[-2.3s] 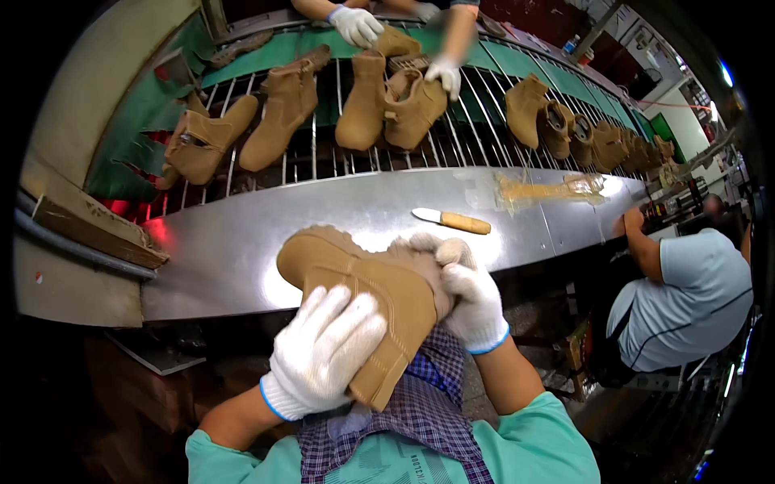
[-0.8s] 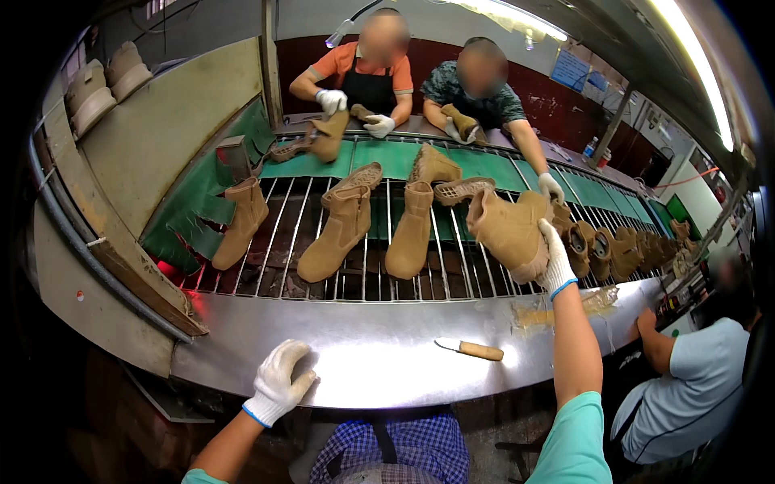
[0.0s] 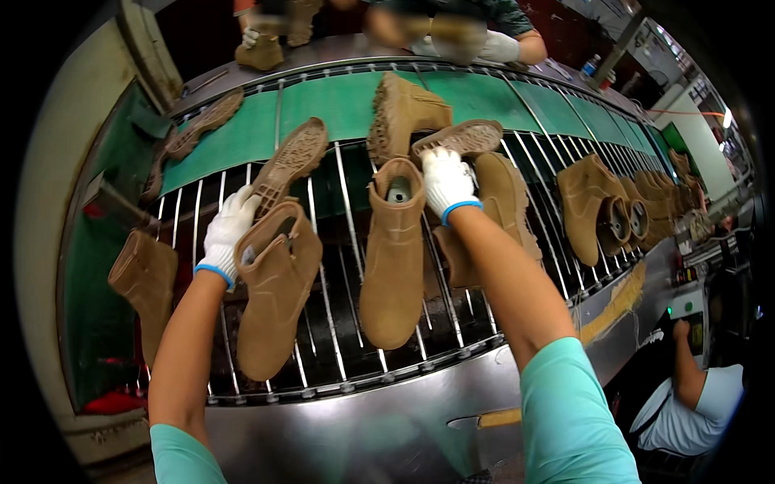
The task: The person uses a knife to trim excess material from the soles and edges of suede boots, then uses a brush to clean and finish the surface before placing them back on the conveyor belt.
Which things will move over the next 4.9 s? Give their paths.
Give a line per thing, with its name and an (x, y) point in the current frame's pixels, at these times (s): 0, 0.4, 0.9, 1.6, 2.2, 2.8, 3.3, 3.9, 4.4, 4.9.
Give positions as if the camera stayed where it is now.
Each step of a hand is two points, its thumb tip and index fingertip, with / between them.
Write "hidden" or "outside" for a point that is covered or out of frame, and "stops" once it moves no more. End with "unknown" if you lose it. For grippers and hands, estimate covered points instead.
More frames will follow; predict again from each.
tan suede zip boot: (276, 290) (276, 290) (276, 290) (276, 290) (276, 290) (276, 290) (276, 290) (336, 313) (383, 416) (390, 409)
brown rubber sole: (288, 166) (199, 182) (244, 472) stops
brown rubber sole: (460, 139) (443, 175) (306, 469) (310, 456) (309, 447) (319, 449) (312, 470) (310, 470) (312, 462) (315, 452)
left hand: (255, 223)/(257, 196) (206, 239)/(188, 209) outside (315, 481)/(297, 470) (311, 464)/(291, 451) (318, 452)/(295, 439) (326, 471)/(305, 462) (324, 470)/(307, 463) (314, 462)/(299, 453) (308, 454)/(295, 444)
right hand: (426, 171)/(429, 158) (445, 226)/(456, 186) outside (503, 446)/(513, 416) (459, 410)/(462, 386) (477, 398)/(477, 382) (398, 292)/(397, 237) (382, 317)/(396, 296) (438, 402)/(460, 361) (419, 426)/(416, 380)

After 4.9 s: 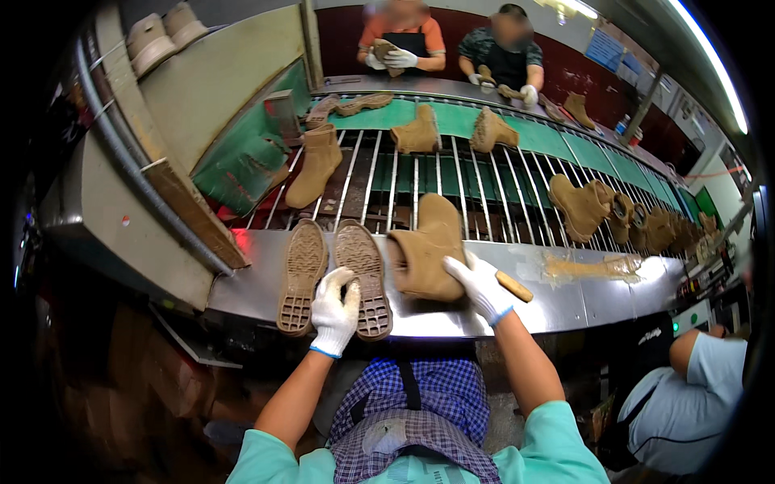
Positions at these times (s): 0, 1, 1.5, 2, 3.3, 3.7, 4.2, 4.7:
tan suede zip boot: (429, 254) (502, 366) (494, 398) (463, 411) (456, 410) (435, 383) (447, 403) (450, 409)
brown rubber sole: (363, 276) (376, 277) (450, 373) (447, 362) (459, 354) (451, 350) (441, 344) (456, 323)
left hand: (353, 287)/(347, 276) (363, 207)/(376, 208) (449, 351)/(462, 313) (454, 405)/(458, 345) (440, 403)/(451, 353) (452, 336)/(464, 287) (413, 388)/(409, 340) (459, 335)/(472, 320)
right hand: (446, 264)/(448, 254) (517, 339)/(464, 344) (529, 371)/(480, 359) (474, 382)/(445, 383) (470, 382)/(442, 383) (464, 352)/(443, 344) (469, 354)/(477, 284) (471, 383)/(476, 320)

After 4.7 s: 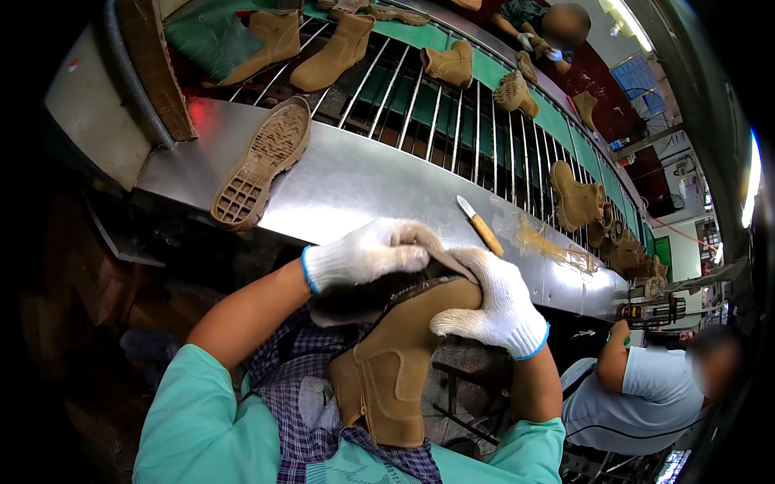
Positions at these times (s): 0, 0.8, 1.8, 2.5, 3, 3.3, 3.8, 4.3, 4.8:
tan suede zip boot: (397, 357) (393, 356) (359, 324) (362, 319) (356, 327) (358, 324) (365, 331) (403, 331) (411, 218)
brown rubber sole: (424, 252) (438, 273) (386, 250) (400, 265) (394, 261) (400, 259) (382, 219) (433, 236) (498, 228)
left hand: (426, 267)/(440, 253) (385, 311)/(422, 254) (363, 283)/(375, 233) (375, 271)/(385, 230) (391, 226)/(387, 229) (382, 219)/(377, 222) (372, 195)/(385, 200) (364, 205)/(383, 213) (384, 264)/(416, 165)
right hand: (429, 330)/(448, 255) (439, 309)/(452, 252) (404, 274)/(408, 244) (408, 293)/(413, 264) (395, 319)/(405, 267) (377, 277)/(411, 232) (380, 293)/(411, 223) (412, 312)/(462, 225) (527, 265)/(504, 157)

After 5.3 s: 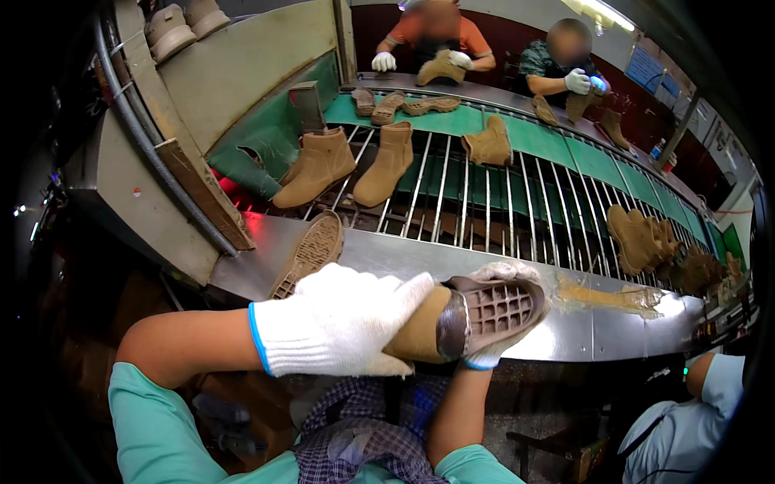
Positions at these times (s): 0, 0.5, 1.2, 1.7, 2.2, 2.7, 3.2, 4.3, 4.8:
tan suede zip boot: (418, 327) (480, 305) (494, 305) (429, 249) (406, 316) (404, 316) (393, 323) (410, 315) (409, 305)
brown rubber sole: (496, 311) (527, 298) (512, 307) (465, 230) (407, 279) (416, 276) (414, 276) (444, 263) (444, 265)
wooden-handled knife: (514, 296) (514, 296) (514, 296) (514, 296) (519, 266) (443, 289) (411, 292) (434, 289) (413, 320)
left hand: (402, 370)/(415, 275) (453, 351)/(452, 270) (457, 331)/(445, 266) (428, 285)/(400, 235) (375, 327)/(355, 319) (394, 321)/(384, 261) (389, 316)/(381, 267) (397, 306)/(408, 268) (392, 303)/(412, 277)
right hand: (554, 306)/(533, 276) (530, 324)/(527, 287) (519, 287)/(510, 269) (510, 276)/(518, 244) (525, 290)/(527, 279) (450, 299)/(466, 294) (407, 303)/(429, 303) (434, 295)/(446, 305) (415, 341)/(436, 338)

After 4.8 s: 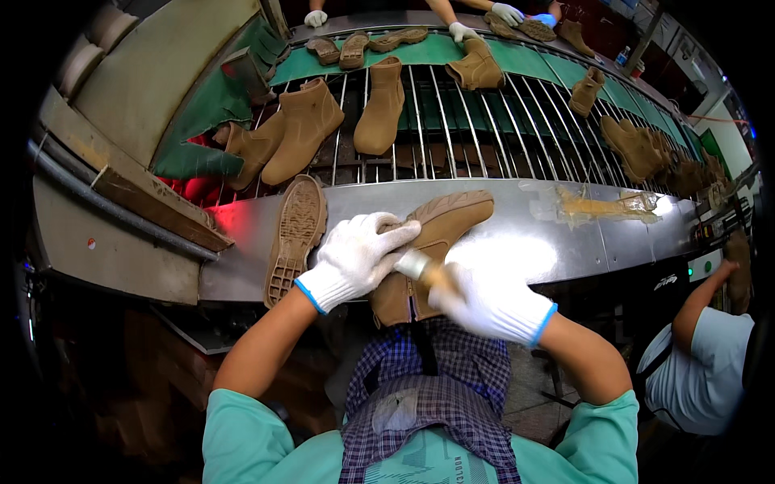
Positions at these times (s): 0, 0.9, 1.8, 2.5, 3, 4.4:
tan suede zip boot: (418, 257) (428, 256) (423, 272) (422, 268) (424, 268) (426, 240)
brown rubber sole: (446, 203) (459, 201) (400, 233) (423, 220) (429, 214) (405, 205)
wooden-handled knife: (430, 273) (531, 231) (486, 247) (446, 255) (446, 243) (374, 291)
left hand: (399, 258)/(414, 225) (442, 248)/(441, 178) (367, 278)/(343, 222) (396, 261)/(394, 219) (401, 257)/(402, 220) (384, 262)/(362, 213)
right hand: (438, 296)/(458, 286) (523, 237)/(531, 234) (478, 257)/(482, 239) (445, 271)/(450, 252) (447, 258)/(452, 247) (379, 315)/(400, 299)

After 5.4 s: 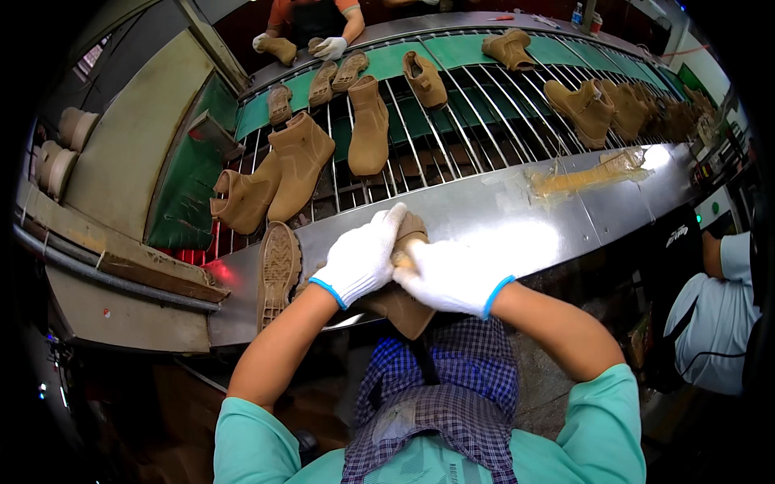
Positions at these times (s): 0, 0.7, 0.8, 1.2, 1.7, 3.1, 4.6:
tan suede zip boot: (400, 296) (408, 307) (404, 311) (417, 299) (345, 285) (403, 267) (416, 297)
brown rubber sole: (413, 226) (321, 279) (316, 281) (324, 276) (336, 268) (373, 242) (432, 238)
wooden-handled knife: (403, 259) (430, 274) (432, 294) (451, 267) (517, 246) hidden (455, 269)
left hand: (398, 256)/(398, 203) (413, 264)/(411, 216) (421, 270)/(415, 216) (423, 276)/(434, 232) (438, 333)/(446, 302) (429, 332)/(428, 281) (442, 270)/(439, 224)
right hand: (404, 270)/(424, 265) (422, 291)/(442, 279) (435, 305)/(447, 290) (453, 275)/(458, 290) (509, 257)/(525, 247) (434, 204)/(426, 208) (463, 285)/(467, 259)

